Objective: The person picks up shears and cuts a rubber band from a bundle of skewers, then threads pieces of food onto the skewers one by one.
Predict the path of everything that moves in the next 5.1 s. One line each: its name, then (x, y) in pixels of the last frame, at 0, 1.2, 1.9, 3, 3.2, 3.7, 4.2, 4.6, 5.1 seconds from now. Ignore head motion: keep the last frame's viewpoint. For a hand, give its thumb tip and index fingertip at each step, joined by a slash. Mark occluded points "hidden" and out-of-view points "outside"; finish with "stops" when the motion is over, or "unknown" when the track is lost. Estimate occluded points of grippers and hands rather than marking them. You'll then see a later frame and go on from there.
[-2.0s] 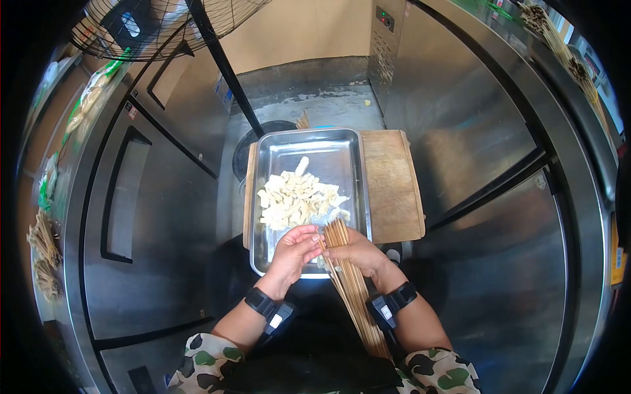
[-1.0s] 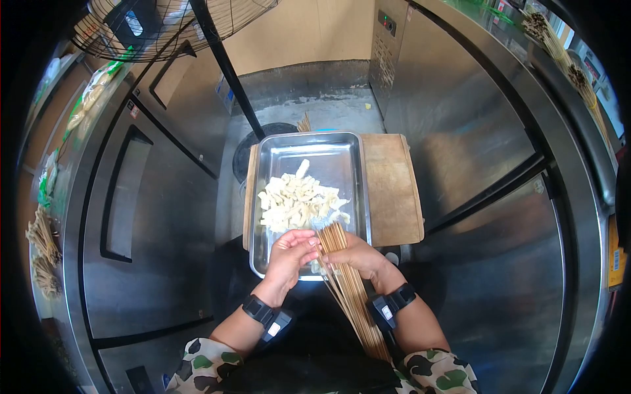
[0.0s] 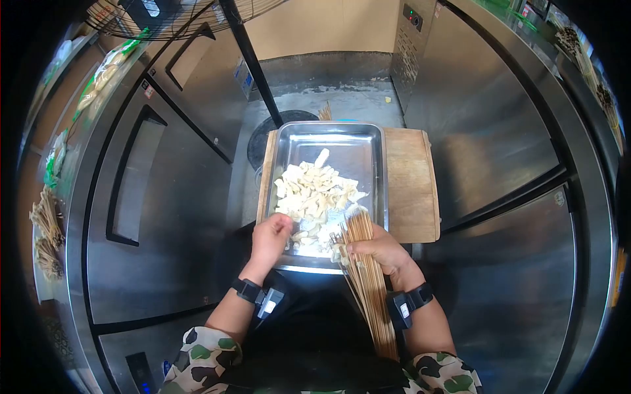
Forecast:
pale food piece: (298, 224) (325, 215) (328, 235) (327, 226) (327, 225) (327, 225) (329, 233) (331, 239) (329, 230)
left hand: (290, 226)/(290, 223) (324, 221)/(326, 212) (326, 222)/(327, 212) (328, 231)/(331, 226) (324, 227)/(328, 222) (326, 225)/(322, 213) (323, 226)/(326, 224) (326, 235)/(327, 233) (323, 227)/(324, 221)
right hand: (348, 246)/(345, 231) (341, 251)/(337, 235) stops

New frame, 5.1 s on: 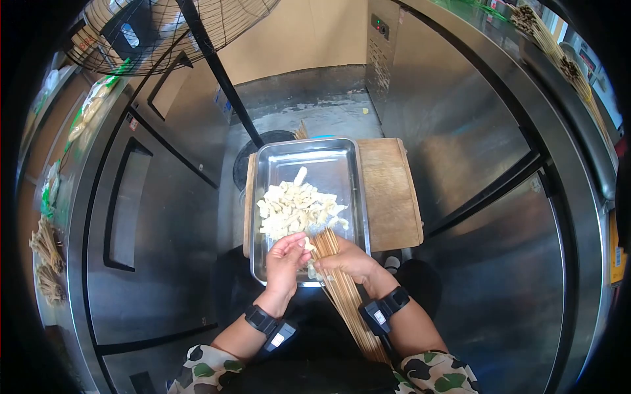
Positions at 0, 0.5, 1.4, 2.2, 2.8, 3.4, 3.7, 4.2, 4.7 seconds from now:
pale food piece: (309, 244) (310, 248) (313, 256) (309, 254) (319, 249) (317, 254) (313, 255) (319, 252) (322, 251)
left hand: (302, 242)/(303, 236) (304, 241)/(306, 239) (309, 249)/(306, 246) (311, 257)/(305, 249) (305, 245)/(307, 240) (315, 242)/(314, 243) (309, 242)/(311, 240) (285, 237)/(288, 232) (294, 262)/(297, 254)
right hand: (317, 263)/(312, 249) (315, 265)/(310, 247) (321, 260)/(318, 242) (318, 269)/(316, 243) (329, 257)/(326, 247) (322, 263)/(319, 250) (321, 265)/(318, 248) (325, 263)/(322, 246) (329, 261)/(326, 245)

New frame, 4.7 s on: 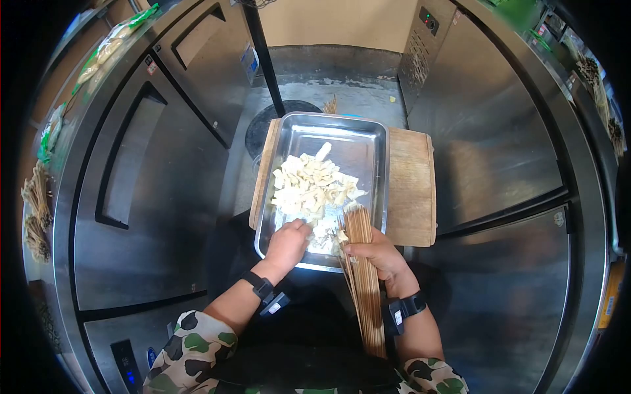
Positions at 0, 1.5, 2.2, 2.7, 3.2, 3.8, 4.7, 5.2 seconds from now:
pale food piece: (341, 236) (328, 242) (328, 244) (332, 247) hidden hidden hidden hidden
pale food piece: hidden (323, 225) (324, 233) (332, 241) hidden hidden hidden hidden
left hand: (305, 242)/(309, 233) (321, 217)/(324, 214) (323, 223)/(323, 227) (330, 232)/(330, 235) (338, 231)/(342, 230) (350, 265)/(347, 258) (328, 229)/(328, 228) (333, 230)/(332, 227)
right hand: (347, 248)/(345, 230) (334, 255)/(331, 235) (333, 256)/(331, 235) (343, 250)/(338, 233) (349, 244)/(338, 235) (350, 241)/(342, 239) (347, 250)/(340, 247) (345, 254)/(339, 243)

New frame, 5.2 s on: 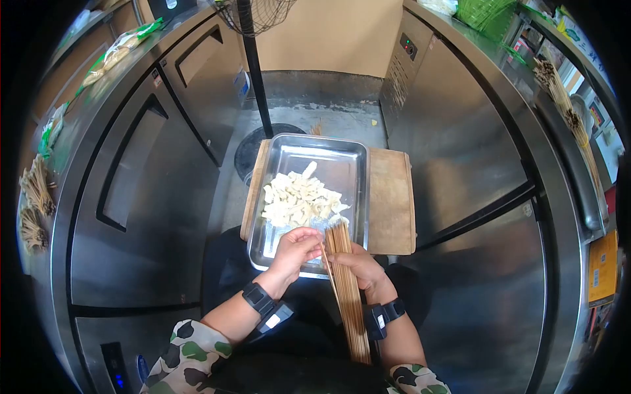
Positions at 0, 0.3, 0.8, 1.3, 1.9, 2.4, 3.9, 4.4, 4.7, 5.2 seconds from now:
pale food piece: hidden hidden hidden hidden hidden hidden (294, 229) (307, 228) (311, 227) (316, 240)
left hand: (319, 237)/(319, 234) (318, 237)/(316, 224) (316, 236)/(317, 232) (314, 237)/(316, 232) (317, 239)/(316, 233) (318, 238)/(317, 233) (289, 229)/(289, 226) (303, 227)/(302, 221) (307, 229)/(308, 220) (313, 240)/(314, 233)

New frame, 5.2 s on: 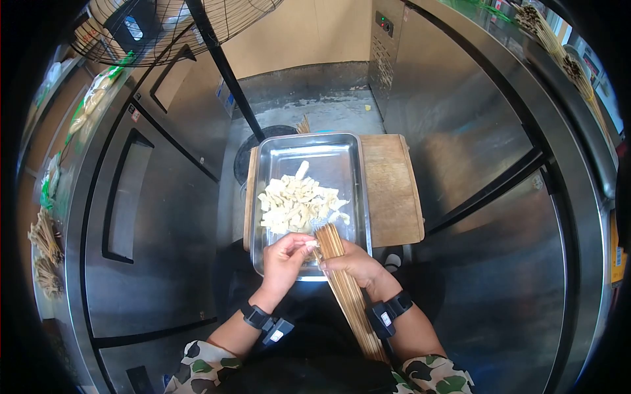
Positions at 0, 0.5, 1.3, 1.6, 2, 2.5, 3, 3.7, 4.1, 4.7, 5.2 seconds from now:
pale food piece: (312, 244) (312, 242) (313, 245) (313, 245) (313, 251) (318, 256) (316, 252) (319, 251) hidden hidden hidden
left hand: (309, 245)/(309, 238) (305, 236)/(308, 231) (306, 236)/(311, 233) (307, 240)/(310, 238) (306, 244)/(308, 241) (311, 251)/(311, 249) (309, 245)/(308, 245) (314, 242)/(315, 240) (320, 244)/(325, 240) (312, 241)/(313, 244) (312, 242)/(312, 243)

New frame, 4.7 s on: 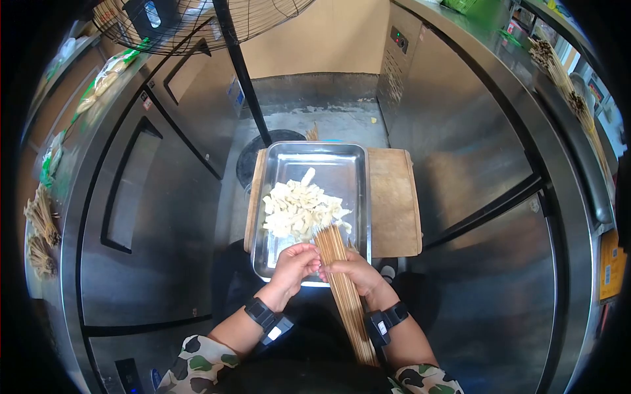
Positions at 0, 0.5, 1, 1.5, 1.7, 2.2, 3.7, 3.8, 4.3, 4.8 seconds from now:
left hand: (316, 247)/(316, 250) (316, 248)/(316, 249) (311, 252)/(308, 239) (316, 252)/(313, 235) (315, 252)/(314, 236) (287, 246)/(288, 241) (306, 239)/(310, 235) (306, 241)/(310, 237) (312, 248)/(313, 247) (308, 238)/(311, 236)

